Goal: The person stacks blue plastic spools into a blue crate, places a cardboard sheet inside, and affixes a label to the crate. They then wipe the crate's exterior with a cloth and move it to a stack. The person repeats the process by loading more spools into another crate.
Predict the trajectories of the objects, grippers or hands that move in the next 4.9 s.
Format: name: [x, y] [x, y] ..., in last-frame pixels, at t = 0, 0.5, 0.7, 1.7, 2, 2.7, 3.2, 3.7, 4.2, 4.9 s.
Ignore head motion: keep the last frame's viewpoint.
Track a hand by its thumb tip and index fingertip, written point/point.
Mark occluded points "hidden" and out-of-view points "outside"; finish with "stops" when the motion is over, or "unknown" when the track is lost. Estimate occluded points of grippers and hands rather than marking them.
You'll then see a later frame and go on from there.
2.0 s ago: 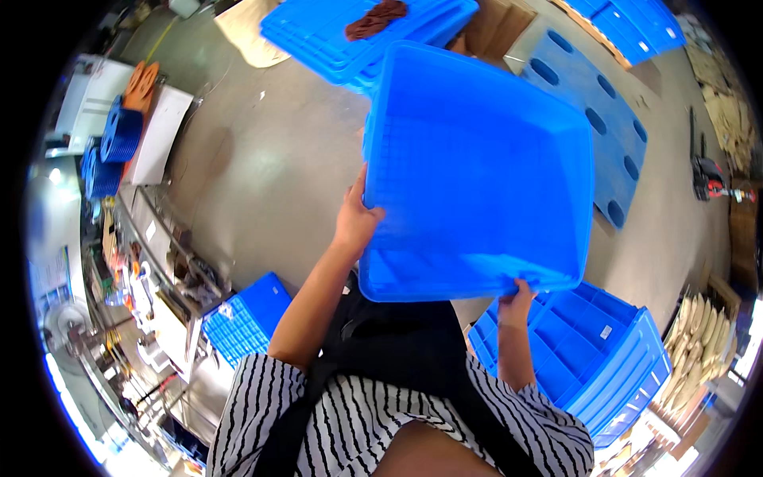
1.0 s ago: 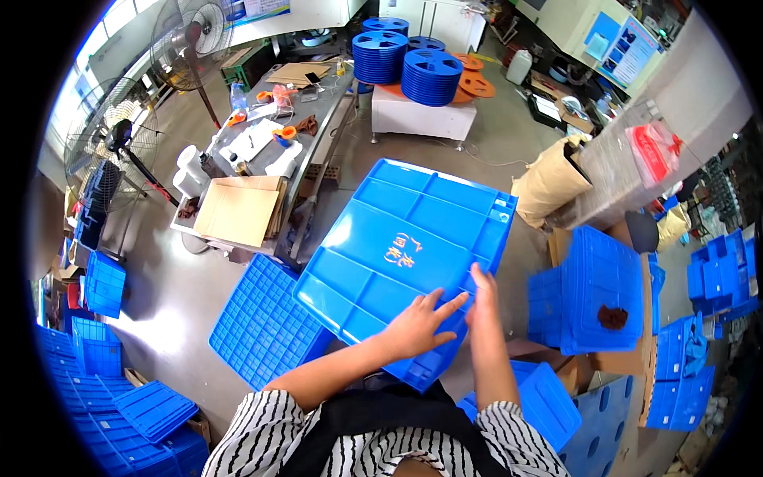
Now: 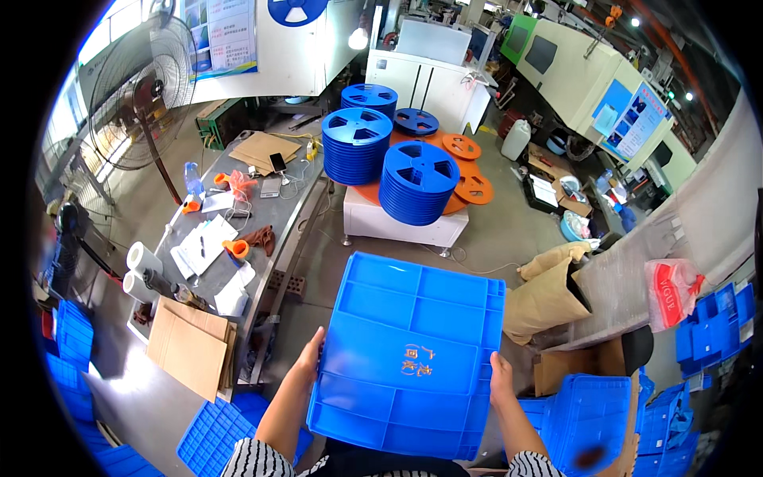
blue plastic crate: [408, 352] [376, 354] [388, 375] [422, 331] [391, 308] [333, 291] [328, 292] [333, 282] stops
stack of blue plastic spools: [418, 181] [418, 181] [418, 181] [418, 181] [418, 181] [418, 181] [418, 181] [418, 181] [418, 181] [416, 197]
left hand: [322, 328]/[338, 340] [452, 394]/[441, 373] [437, 400]/[425, 383] [358, 315]/[372, 317] [317, 331]/[314, 326] [351, 398]/[338, 397] [365, 387]/[351, 388] [400, 334]/[396, 337] [411, 346]/[403, 349] [427, 295]/[416, 298]
right hand: [494, 354]/[485, 354] [444, 379]/[430, 377] [442, 398]/[429, 398] [489, 319]/[481, 313] [405, 294]/[407, 288] [287, 250]/[292, 246] [375, 273]/[375, 273] [458, 215]/[453, 209] [387, 198]/[393, 198] [387, 226]/[391, 219]

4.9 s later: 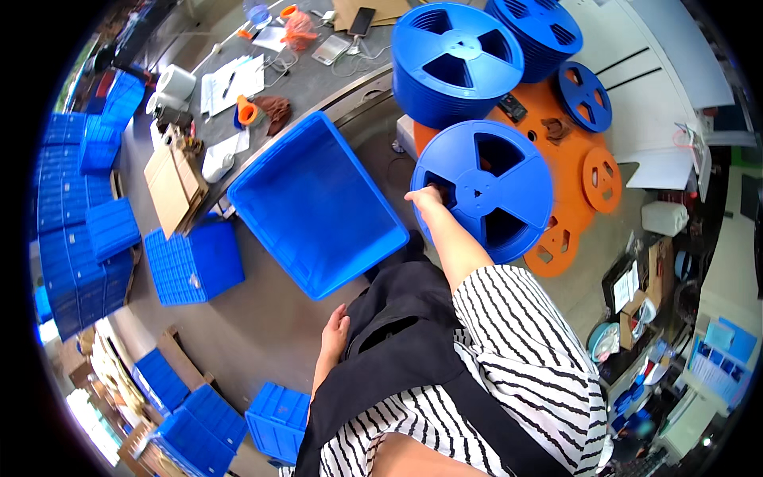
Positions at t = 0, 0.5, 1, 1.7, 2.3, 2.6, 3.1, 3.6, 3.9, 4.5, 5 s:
stack of blue plastic spools: [484, 191] [530, 204] [571, 288] [578, 307] [526, 299] [486, 298] [501, 301] [473, 316] [463, 327] [443, 322] [417, 308]
brown cloth: [554, 129] [554, 129] [554, 129] [565, 163] [536, 257] [432, 276] [408, 322] [376, 360] [314, 320] [293, 285] [314, 250]
blue plastic spool: hidden hidden hidden hidden [532, 298] [476, 307] [488, 315] [453, 331] [337, 272] [312, 256] [312, 236]
blue plastic spool: hidden hidden hidden hidden hidden hidden hidden hidden [438, 330] [418, 309] [392, 292]
left hand: [347, 318]/[343, 305] [339, 256]/[335, 245] [497, 183]/[499, 172] [569, 161]/[565, 158] [517, 302]/[548, 271] [422, 331]/[438, 304] [386, 348]/[395, 339] [371, 364]/[383, 360] [288, 316]/[289, 298] [278, 287]/[279, 277] [304, 251]/[302, 246]
right hand: [411, 197]/[429, 188] [465, 198]/[471, 194] [588, 309]/[583, 299] [602, 336]/[592, 329] [570, 382]/[559, 372] [527, 407]/[512, 388] [544, 408]/[531, 391] [536, 385]/[518, 364] [500, 361]/[486, 345] [463, 331]/[454, 321] [424, 311]/[416, 306]

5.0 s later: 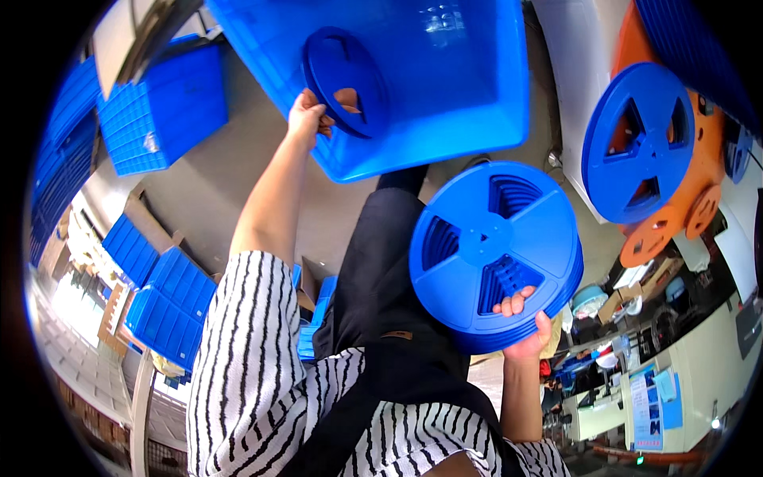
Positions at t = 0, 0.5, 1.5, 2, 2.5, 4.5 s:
stack of blue plastic spools: [496, 256] [492, 266] [489, 333] [493, 323] [467, 288] [462, 293]
brown cloth: [341, 105] [315, 116] [451, 380] [425, 351] [333, 207] [494, 320]
blue plastic spool: [343, 82] [347, 99] stops
blue plastic spool: [492, 247] [493, 262] [491, 338] [477, 312] [372, 143] [351, 100]
blue plastic spool: hidden hidden hidden [498, 319] [466, 278] [463, 286]
left hand: [324, 106]/[320, 95] [313, 119]/[302, 98] [417, 352]/[439, 349] [400, 325]/[422, 320] [307, 195]/[301, 170] [464, 349]/[495, 336]
right hand: [542, 313]/[527, 290] [560, 345]/[542, 335] [533, 382]/[522, 374] [540, 333]/[525, 302] [497, 320]/[488, 302] [506, 366]/[496, 360]

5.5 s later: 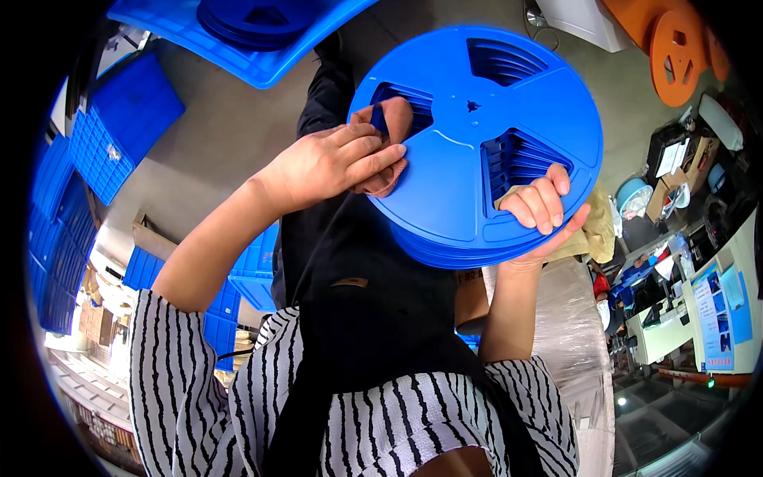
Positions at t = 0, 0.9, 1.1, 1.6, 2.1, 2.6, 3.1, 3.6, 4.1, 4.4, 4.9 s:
stack of blue plastic spools: [477, 148] [469, 138] [462, 122] [446, 111] [450, 109] [435, 150] [475, 150] [485, 141] [513, 141] [490, 143] [462, 104]
brown cloth: [384, 141] [247, 83] [248, 41] [273, 12] [239, 16] [397, 32] [352, 98] [376, 122] [309, 123] [267, 108] [270, 20]
blue plastic spool: [476, 134] [288, 18] outside outside outside stops
blue plastic spool: hidden [458, 117] [448, 96] [434, 80] [438, 84] [423, 133] [473, 139] [489, 127] [349, 42] [304, 16] outside
left hand: [362, 171]/[402, 149] [213, 109]/[230, 84] [222, 61]/[221, 46] [269, 11]/[259, 10] [244, 45]/[240, 27] [391, 92]/[400, 62] [328, 161]/[351, 127] [369, 170]/[389, 145] [276, 124]/[287, 105] [237, 115]/[251, 98] [259, 9]/[259, 2]
right hand: [588, 206]/[566, 194] [531, 183]/[515, 159] [521, 173]/[506, 150] [509, 162]/[491, 137] [565, 198]/[531, 182] [561, 242]/[529, 236] [581, 243]/[554, 235] [603, 193]/[579, 183] [556, 176]/[537, 146] [542, 176]/[531, 155] [530, 147]/[507, 135]

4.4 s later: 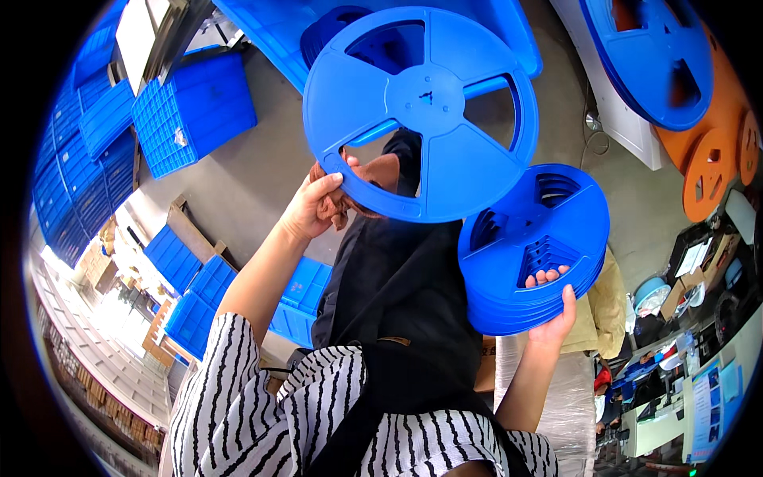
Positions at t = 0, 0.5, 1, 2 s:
stack of blue plastic spools: [534, 250] [521, 218] [500, 197] [501, 228]
brown cloth: [364, 179] [370, 81] [347, 82] [421, 199]
blue plastic spool: [420, 113] [386, 44] [365, 50] [361, 66]
left hand: [337, 177]/[349, 162] [363, 67]/[363, 58] [346, 68]/[341, 64] [404, 231]/[419, 213]
right hand: [568, 286]/[564, 265] [565, 266]/[549, 251] [583, 284]/[562, 276] [585, 304]/[566, 299]

